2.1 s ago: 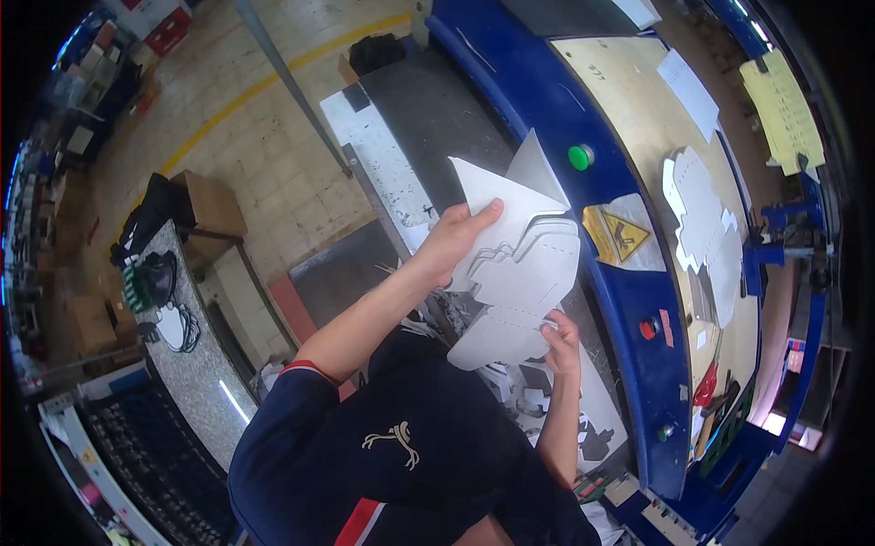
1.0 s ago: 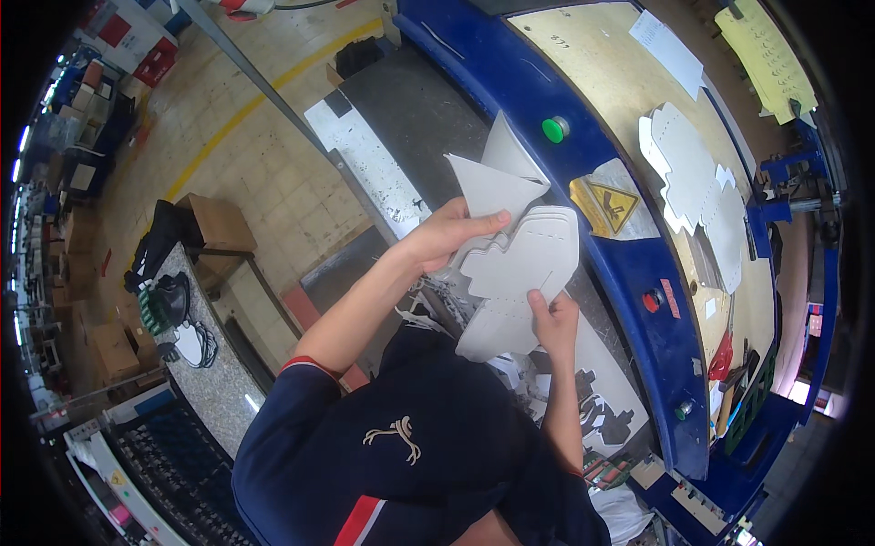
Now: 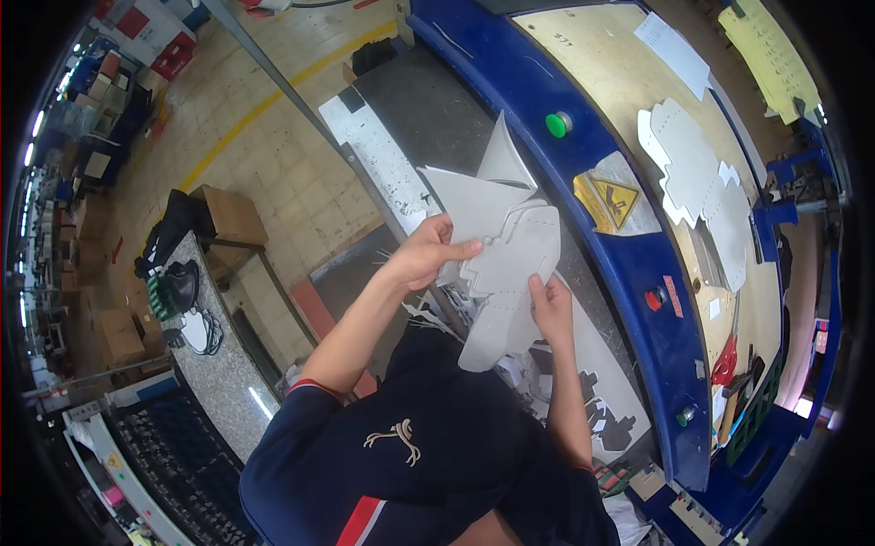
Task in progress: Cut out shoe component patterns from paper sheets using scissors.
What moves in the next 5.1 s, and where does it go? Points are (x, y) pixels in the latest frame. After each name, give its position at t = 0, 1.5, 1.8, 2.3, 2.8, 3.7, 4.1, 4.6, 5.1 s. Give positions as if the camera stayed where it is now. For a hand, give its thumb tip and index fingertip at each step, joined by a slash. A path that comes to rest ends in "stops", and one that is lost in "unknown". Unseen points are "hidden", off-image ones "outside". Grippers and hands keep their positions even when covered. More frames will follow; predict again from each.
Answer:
bunch of die-cut shoe pattern sheets: (506, 259) (477, 205) (491, 229) (540, 266) (491, 227) (432, 201) (468, 199) (449, 199) (435, 187)
red-handled scissors: (727, 355) (727, 355) (727, 355) (727, 355) (727, 355) (743, 404) (508, 273) (488, 226) (470, 214)
left hand: (482, 244)/(485, 225) (441, 183)/(440, 172) (453, 184)/(461, 179) (526, 233)/(514, 239) (444, 219)/(435, 192) (412, 227)/(406, 222) (439, 233)/(429, 219) (435, 281)/(427, 253) (381, 211)/(399, 210)
right hand: (532, 275)/(525, 273) (716, 150)/(724, 131) (545, 236)/(566, 197) (568, 282)/(566, 273) (647, 289)/(655, 279) (740, 402)/(750, 384) (488, 288)/(506, 271) (458, 232)/(487, 220) (448, 222)/(477, 204)

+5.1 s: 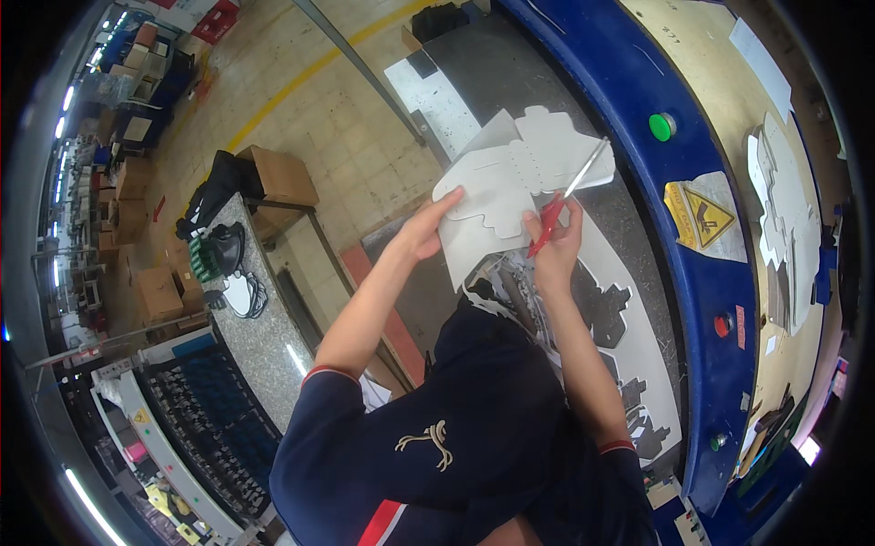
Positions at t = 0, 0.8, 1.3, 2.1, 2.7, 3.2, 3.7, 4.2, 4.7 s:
bunch of die-cut shoe pattern sheets: (517, 171) (530, 157) (525, 158) (537, 161) (544, 170) (552, 162) (546, 147) (546, 165) (566, 176)
red-handled scissors: (558, 207) (552, 268) (549, 277) (554, 276) (554, 287) (565, 277) (568, 291) (551, 280) (557, 286)
left hand: (456, 191)/(473, 189) (474, 192)/(489, 189) (470, 200)/(483, 192) (478, 208)/(485, 195) (483, 208)/(495, 203) (490, 200)/(500, 193) (497, 182)/(499, 173) (504, 187)/(510, 184) (521, 196)/(525, 195)
right hand: (531, 212)/(561, 194) (542, 289)/(526, 278) (524, 302)/(530, 296) (528, 304)/(532, 297) (526, 313)/(533, 309) (550, 309)/(534, 293) (555, 321)/(544, 294) (544, 313)/(546, 297) (551, 318)/(550, 302)

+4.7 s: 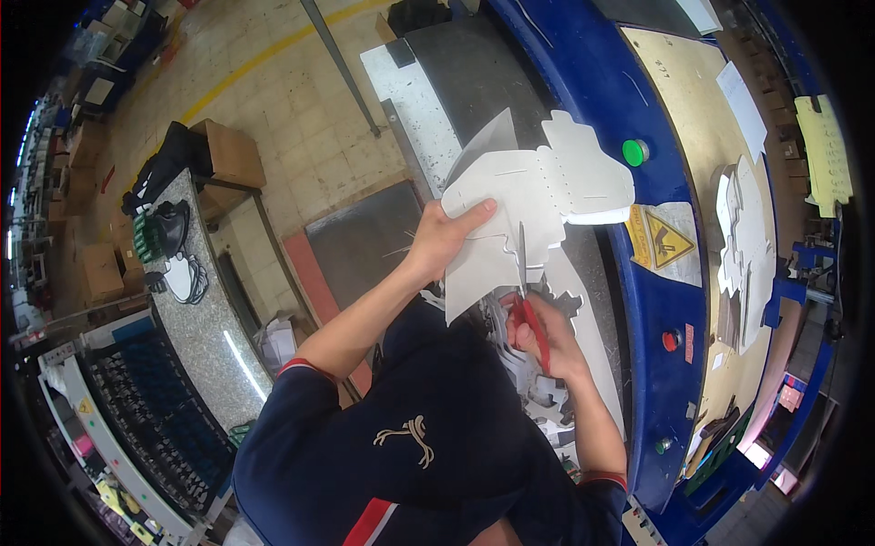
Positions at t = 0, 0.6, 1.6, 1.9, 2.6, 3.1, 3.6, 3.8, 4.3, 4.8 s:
bunch of die-cut shoe pattern sheets: (536, 188) (536, 168) (550, 144) (502, 143) (456, 187) (446, 191) (449, 201) (444, 200) (434, 206) (432, 211)
red-handled scissors: (524, 298) (523, 300) (596, 204) (568, 183) (515, 299) (518, 315) (526, 308) (527, 308) (521, 309) (518, 315)
left hand: (489, 203)/(491, 201) (485, 193)/(489, 191) (395, 197)/(387, 180) (466, 193)/(469, 168) (452, 229)/(458, 210) (448, 236)/(452, 214) (448, 250)/(456, 228) (447, 252)/(454, 227) (440, 263)/(442, 233) (438, 269)/(441, 237)
right hand: (510, 326)/(507, 310) (514, 334)/(509, 307) (549, 226)/(571, 202) (532, 213)/(551, 185) (503, 318)/(495, 305) (518, 338)/(495, 331) (533, 328)/(498, 316) (531, 329)/(498, 318) (526, 337)/(493, 318) (519, 337)/(491, 329)

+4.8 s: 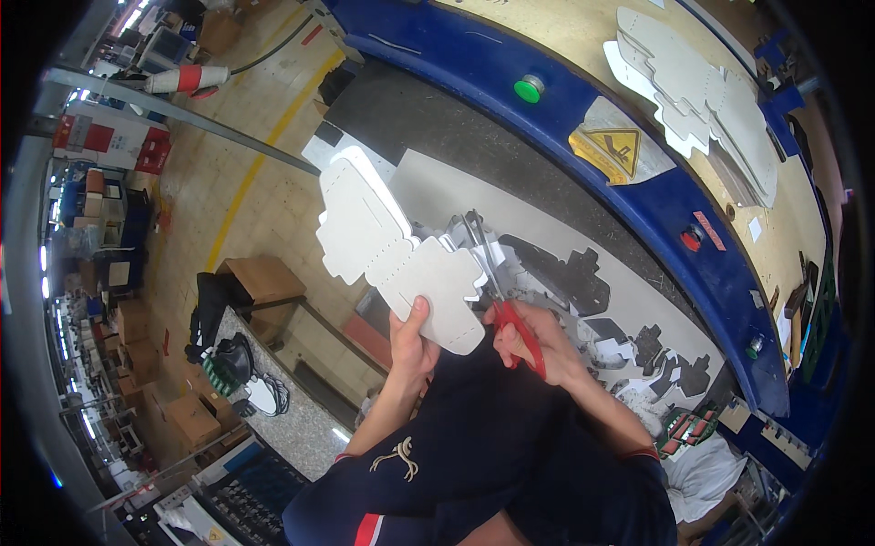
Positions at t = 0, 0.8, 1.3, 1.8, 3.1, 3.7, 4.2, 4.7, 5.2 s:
bunch of die-cut shoe pattern sheets: (394, 254) (403, 246) (431, 222) (596, 133) hidden hidden hidden hidden hidden
red-handled scissors: (500, 303) (507, 307) (550, 324) (803, 271) hidden hidden hidden (798, 265) (798, 265)
thick stack of cut shoe patterns: (692, 104) (692, 104) (692, 104) (692, 104) (698, 111) (715, 126) (706, 118) (701, 110) (710, 115)
left hand: (419, 298)/(418, 269) (423, 291)/(423, 266) (429, 271)/(430, 252) (528, 190)/(530, 141) (601, 86)/(690, 33) (628, 88)/(703, 41) (623, 77)/(706, 48) outside/(664, 4) (644, 68)/(677, 11)
right hand: (502, 324)/(489, 326) (493, 336)/(502, 330) (537, 343)/(541, 352) (783, 277)/(797, 266) (742, 194)/(770, 140) (748, 211)/(774, 164) (741, 200)/(760, 170) (795, 168)/(769, 146) (756, 189)/(778, 156)

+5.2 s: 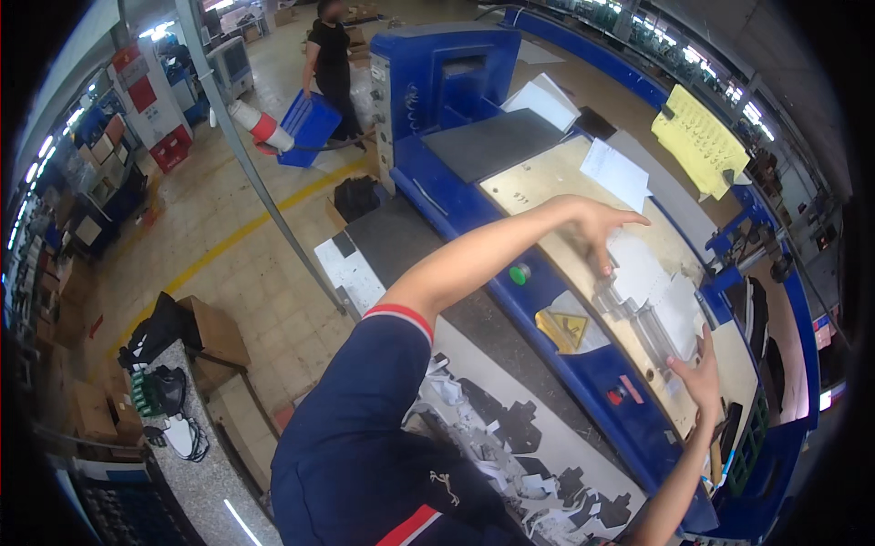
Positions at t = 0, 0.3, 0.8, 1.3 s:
thick stack of cut shoe patterns: (651, 298) (652, 299) (638, 293) (631, 282)
left hand: (605, 264)/(645, 218) (594, 268)/(651, 234) (584, 262)/(650, 239) (617, 196)/(608, 187)
right hand: (677, 351)/(703, 322) (668, 360)/(694, 331) (658, 356)/(683, 336) (720, 327)/(705, 312)

